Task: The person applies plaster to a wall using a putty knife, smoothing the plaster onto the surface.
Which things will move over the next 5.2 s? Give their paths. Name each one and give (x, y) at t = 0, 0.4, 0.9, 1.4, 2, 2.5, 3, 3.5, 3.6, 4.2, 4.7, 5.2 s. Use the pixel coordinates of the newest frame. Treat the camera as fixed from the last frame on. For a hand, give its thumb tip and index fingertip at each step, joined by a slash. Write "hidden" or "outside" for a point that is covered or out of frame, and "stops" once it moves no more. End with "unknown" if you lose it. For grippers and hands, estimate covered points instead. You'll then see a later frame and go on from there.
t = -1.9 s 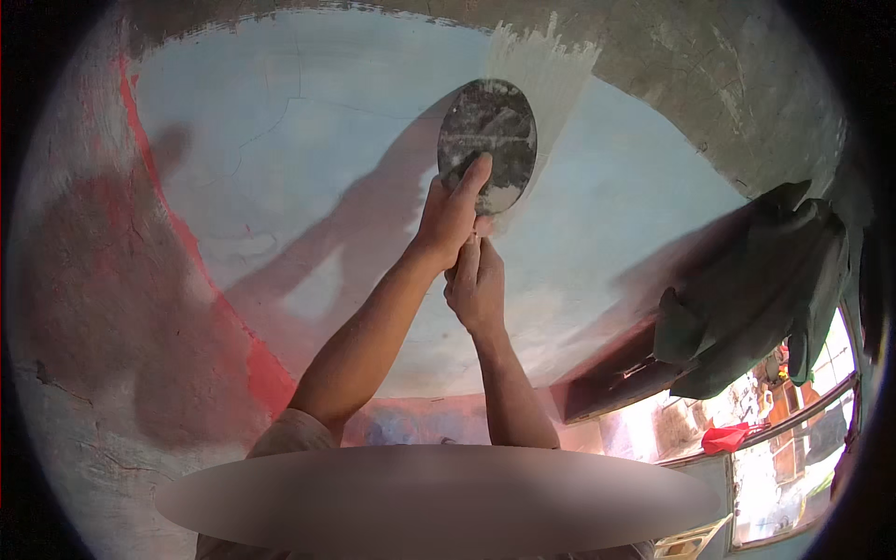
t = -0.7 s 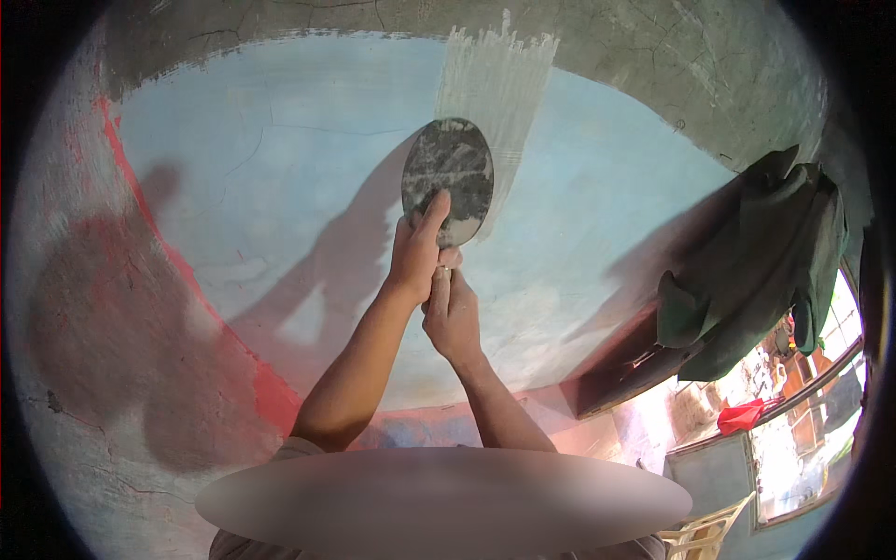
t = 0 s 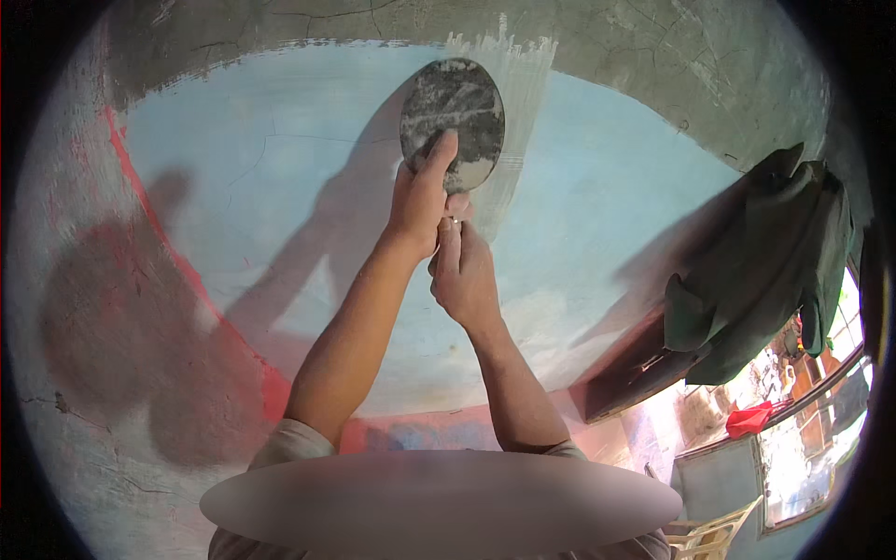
oval metal trowel: (452, 126) (449, 157) (451, 121) (456, 109) (434, 292) (528, 332) (445, 290) (436, 293) (431, 285) (430, 290) stops
left hand: (451, 144)/(458, 165) (448, 160)/(453, 178) (450, 133)/(452, 140) (452, 124)/(459, 136) (434, 304)/(437, 314) (494, 389)/(473, 343) (431, 316)/(444, 314) (425, 314)/(436, 326) (422, 308)/(433, 323) (420, 314)/(432, 329) stops
right hand: (450, 223)/(439, 249) (440, 249)/(430, 270) (447, 217)/(430, 245) (439, 218)/(430, 232) (433, 350)/(423, 361) (507, 364)/(486, 369) (444, 342)/(431, 347) (433, 343)/(430, 335) (429, 341)/(426, 336) (422, 344)/(419, 342) stops

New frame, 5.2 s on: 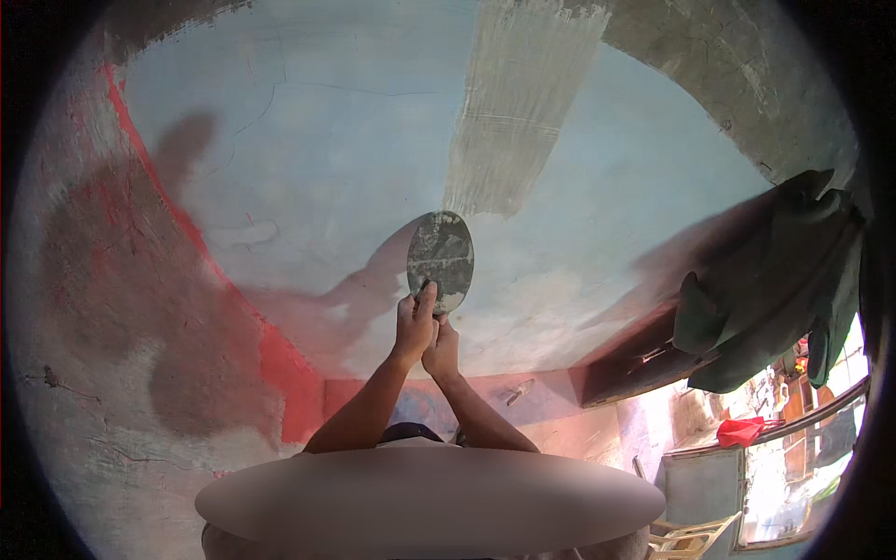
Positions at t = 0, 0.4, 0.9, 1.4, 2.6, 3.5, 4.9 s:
oval metal trowel: (441, 262) (446, 254) (441, 254) (442, 253) (440, 235) (446, 205) (461, 214)
left hand: (434, 286)/(444, 301) (435, 277)/(445, 293) (431, 275)/(442, 294) (430, 272)/(439, 280) (431, 259)/(441, 273) (437, 235)/(444, 258) (454, 226)/(464, 246)
right hand: (432, 317)/(426, 312) (435, 312)/(430, 309) (433, 312)/(428, 308) (434, 308)/(429, 308) (432, 298)/(428, 296) (436, 279)/(429, 275) (448, 279)/(444, 266)

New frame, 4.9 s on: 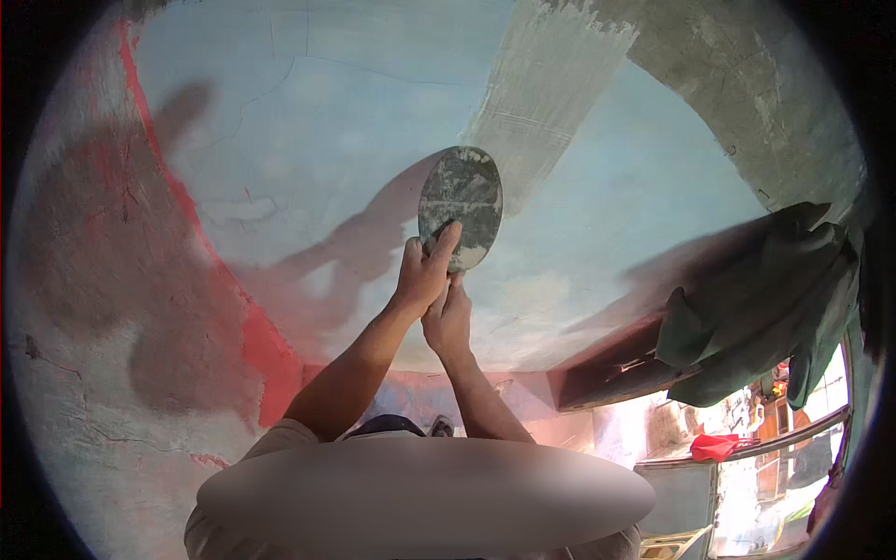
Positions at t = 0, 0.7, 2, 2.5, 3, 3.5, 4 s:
oval metal trowel: (461, 209) (465, 171) (478, 158) (470, 173) (482, 138) (501, 96) (506, 74)
left hand: (454, 219)/(461, 240) (451, 188)/(455, 214) (475, 174)/(475, 190) (469, 177)/(470, 196) (481, 142)/(488, 169) (502, 112)/(495, 132) (499, 87)/(503, 121)
right hand: (442, 272)/(439, 258) (443, 266)/(430, 263) (456, 255)/(447, 258) (449, 263)/(445, 253) (459, 240)/(448, 235) (476, 211)/(458, 223) (480, 193)/(463, 201)

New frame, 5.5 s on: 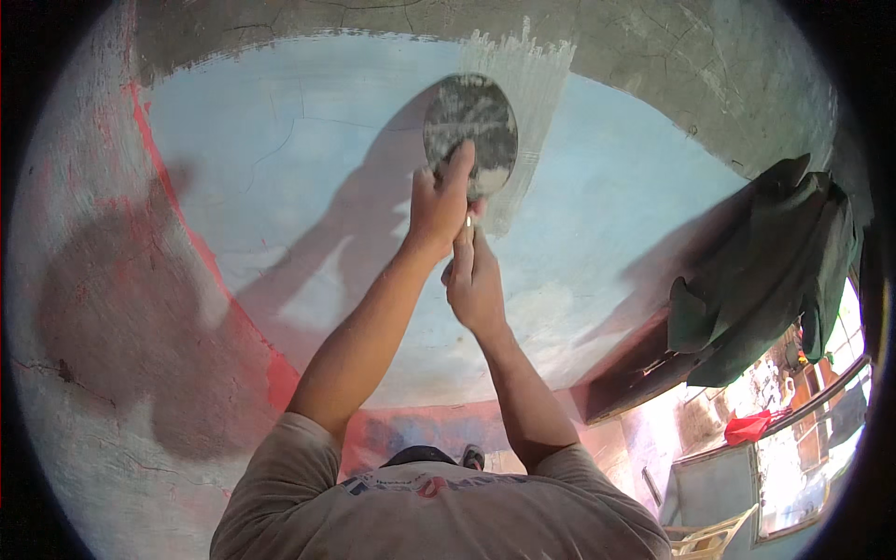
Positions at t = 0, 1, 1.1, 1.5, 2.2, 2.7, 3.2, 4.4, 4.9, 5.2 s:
oval metal trowel: (470, 137) (558, 338) (556, 329) (486, 292) (434, 279) (437, 286) (436, 288) (434, 270) (451, 171) (446, 189)
left hand: (472, 139)/(479, 166) (479, 383)/(470, 355) (476, 382)/(472, 362) (434, 355)/(449, 351) (427, 341)/(438, 361) (429, 348)/(437, 367) (424, 339)/(441, 356) (424, 336)/(434, 353) (429, 254)/(444, 286) (432, 260)/(450, 283)
right hand: (464, 225)/(448, 235) (519, 351)/(507, 367) (509, 353)/(495, 368) (452, 353)/(450, 351) (407, 311)/(422, 271) (409, 307)/(417, 275) (409, 306)/(418, 276) (406, 297)/(414, 268) (413, 202)/(427, 163) (409, 211)/(425, 168)

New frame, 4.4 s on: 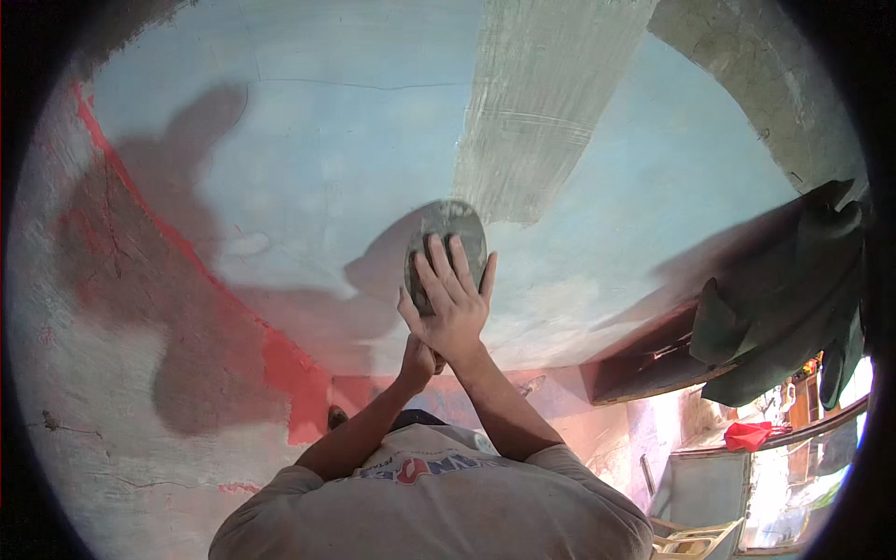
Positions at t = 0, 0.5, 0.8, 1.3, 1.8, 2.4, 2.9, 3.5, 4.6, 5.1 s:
oval metal trowel: (447, 258) (474, 145) (465, 171) (475, 115) (477, 84) (458, 140) (446, 125) (461, 97) (476, 96) (490, 56)
left hand: (431, 329)/(442, 349) (440, 246)/(457, 286) (444, 257)/(465, 284) (451, 232)/(469, 274) (446, 213)/(471, 250) (440, 243)/(449, 287) (435, 234)/(446, 274) (442, 227)/(456, 272) (449, 219)/(463, 277) (456, 194)/(453, 261)
right hand: (411, 294)/(421, 261) (419, 191)/(439, 138) (414, 204)/(437, 145) (416, 162)/(438, 89) (416, 134)/(434, 58) (409, 183)/(422, 109) (405, 175)/(413, 98) (398, 142)/(415, 72) (389, 129)/(434, 78) (401, 66)/(441, 40)

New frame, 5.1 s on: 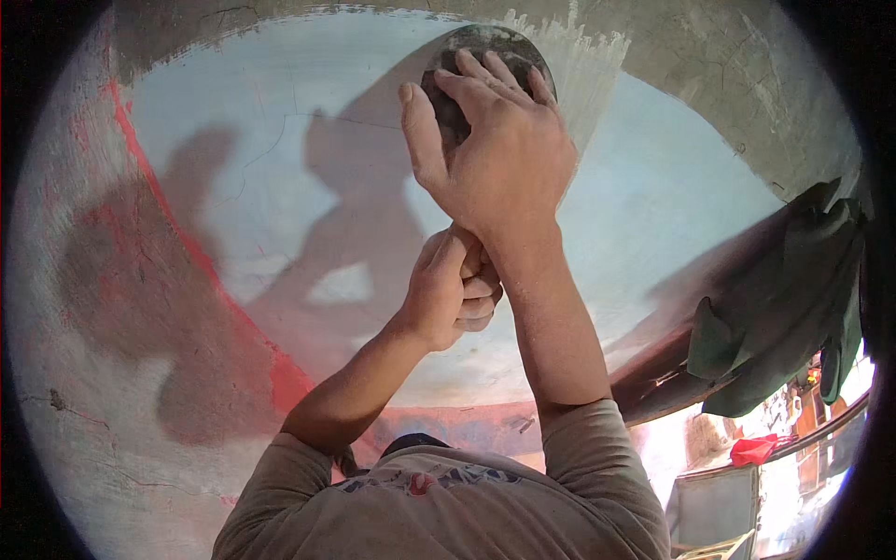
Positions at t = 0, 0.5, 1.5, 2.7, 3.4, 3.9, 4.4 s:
oval metal trowel: (487, 101) (480, 99) (469, 149) (473, 140) (463, 206) (451, 180) (445, 179)
left hand: (459, 219)/(457, 277) (462, 217)/(469, 270) (443, 247)/(464, 298) (449, 235)/(462, 287) (444, 285)/(454, 322) (432, 269)/(446, 312) (428, 269)/(441, 318)
right hand: (418, 110)/(448, 88) (427, 116)/(440, 88) (407, 150)/(426, 132) (424, 153)/(433, 126) (418, 237)/(431, 195) (406, 210)/(419, 168) (403, 213)/(408, 175)

